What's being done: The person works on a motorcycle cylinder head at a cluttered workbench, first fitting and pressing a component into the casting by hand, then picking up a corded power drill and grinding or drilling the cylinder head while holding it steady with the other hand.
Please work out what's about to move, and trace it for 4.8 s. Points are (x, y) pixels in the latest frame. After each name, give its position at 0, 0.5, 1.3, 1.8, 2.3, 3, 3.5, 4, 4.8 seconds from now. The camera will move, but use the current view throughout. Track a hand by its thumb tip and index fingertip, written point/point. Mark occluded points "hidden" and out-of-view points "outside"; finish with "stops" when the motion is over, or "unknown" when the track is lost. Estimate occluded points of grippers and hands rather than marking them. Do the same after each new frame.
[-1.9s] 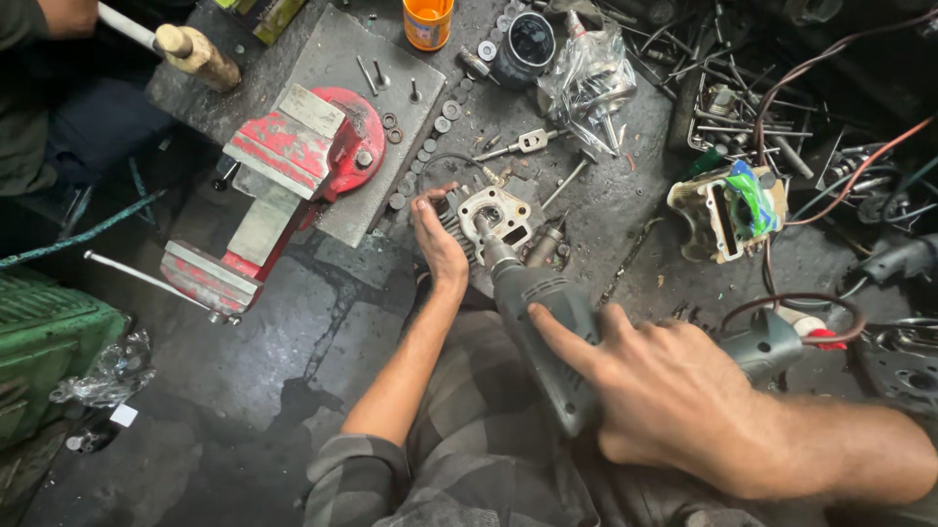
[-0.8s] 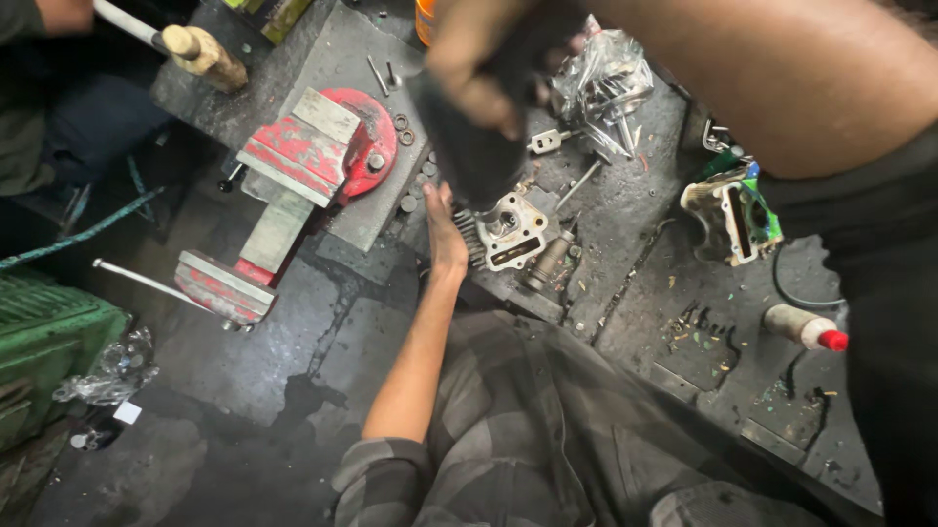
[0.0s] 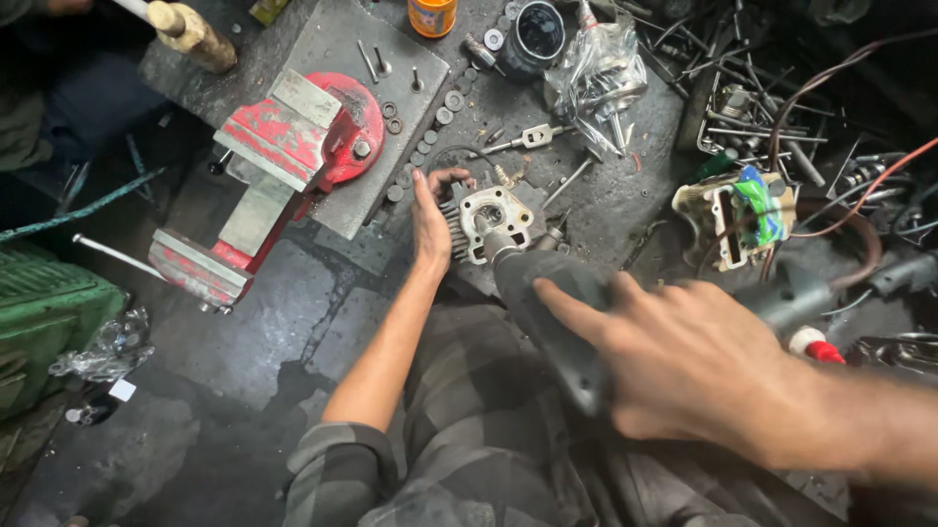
grey corded power drill: (560, 325) (612, 215) (427, 225) (543, 323) (657, 343) (623, 315) (593, 323) (642, 348) (576, 189)
left hand: (414, 174)/(465, 179) (427, 164)/(474, 178) (432, 184)/(462, 181) (416, 163)/(471, 174) (459, 164)/(479, 175) (465, 140)/(500, 175) (449, 153)/(489, 176) (441, 171)/(477, 180) (430, 169)/(476, 173)
right hand: (635, 387)/(551, 274) (682, 274)/(609, 178) (434, 251)/(392, 177) (612, 389)/(551, 276) (678, 427)/(688, 330) (656, 390)/(649, 294) (655, 401)/(607, 286) (679, 433)/(676, 330) (648, 240)/(595, 172)

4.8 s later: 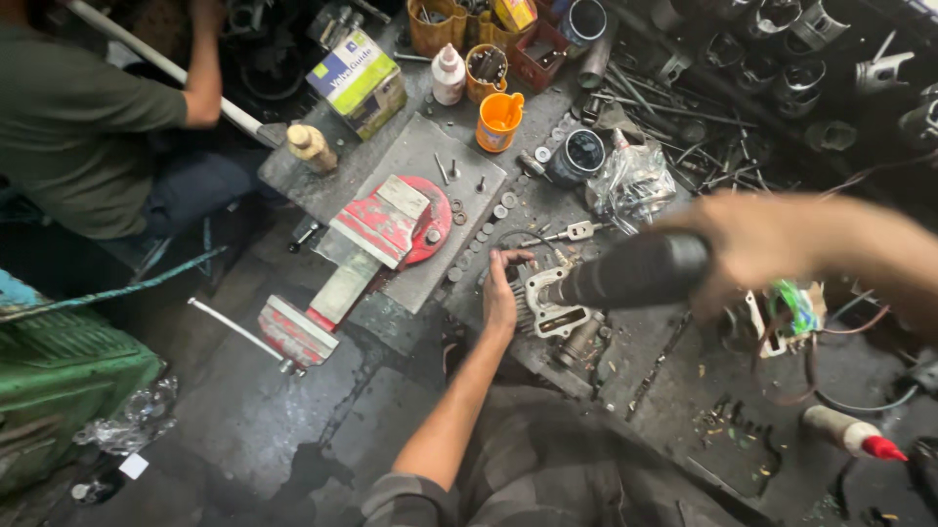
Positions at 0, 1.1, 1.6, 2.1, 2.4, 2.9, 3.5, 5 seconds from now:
grey corded power drill: (633, 274) (682, 333) (647, 381) (639, 241) (540, 204) (628, 288) (694, 393) (659, 326)
left hand: (489, 254)/(527, 260) (492, 257)/(519, 262) (492, 253)/(528, 265) (492, 250)/(531, 264) (489, 251)/(517, 258) (492, 257)/(528, 262) (495, 269)/(510, 272) (528, 270)/(531, 258)
right hand: (703, 317)/(647, 260) (614, 433)/(587, 365) (723, 452)/(644, 336) (706, 264)/(679, 238) (569, 219)/(570, 200) (583, 407)/(576, 362) (737, 477)/(721, 375) (734, 394)/(672, 291)

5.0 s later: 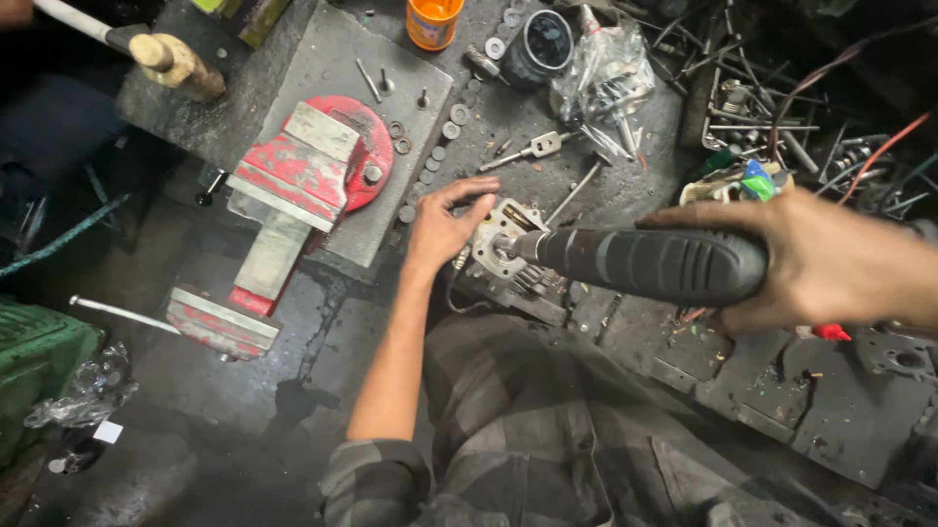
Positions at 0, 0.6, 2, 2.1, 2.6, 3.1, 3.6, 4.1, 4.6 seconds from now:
grey corded power drill: (645, 263) (633, 172) (674, 339) (695, 346) (701, 365) (671, 379) (617, 357) (622, 378) (627, 359)
finned aluminium cylinder head: (506, 242) (516, 249) (507, 244) (512, 248) (513, 254) (481, 205) (498, 220) stops
left hand: (491, 202)/(493, 187) (498, 194)/(482, 177) (498, 189)/(483, 178) (501, 193)/(488, 178) (552, 210)/(523, 208) (522, 143)/(499, 157) (529, 154)/(509, 162) (539, 168)/(519, 169) (528, 153)/(510, 159)
right hand: (725, 334)/(658, 220) (707, 212)/(619, 146) (723, 410)/(696, 313) (737, 416)/(716, 329) (725, 441)/(703, 384) (698, 453)/(690, 363) (633, 428)/(646, 347) (639, 457)/(649, 367) (644, 432)/(648, 356)

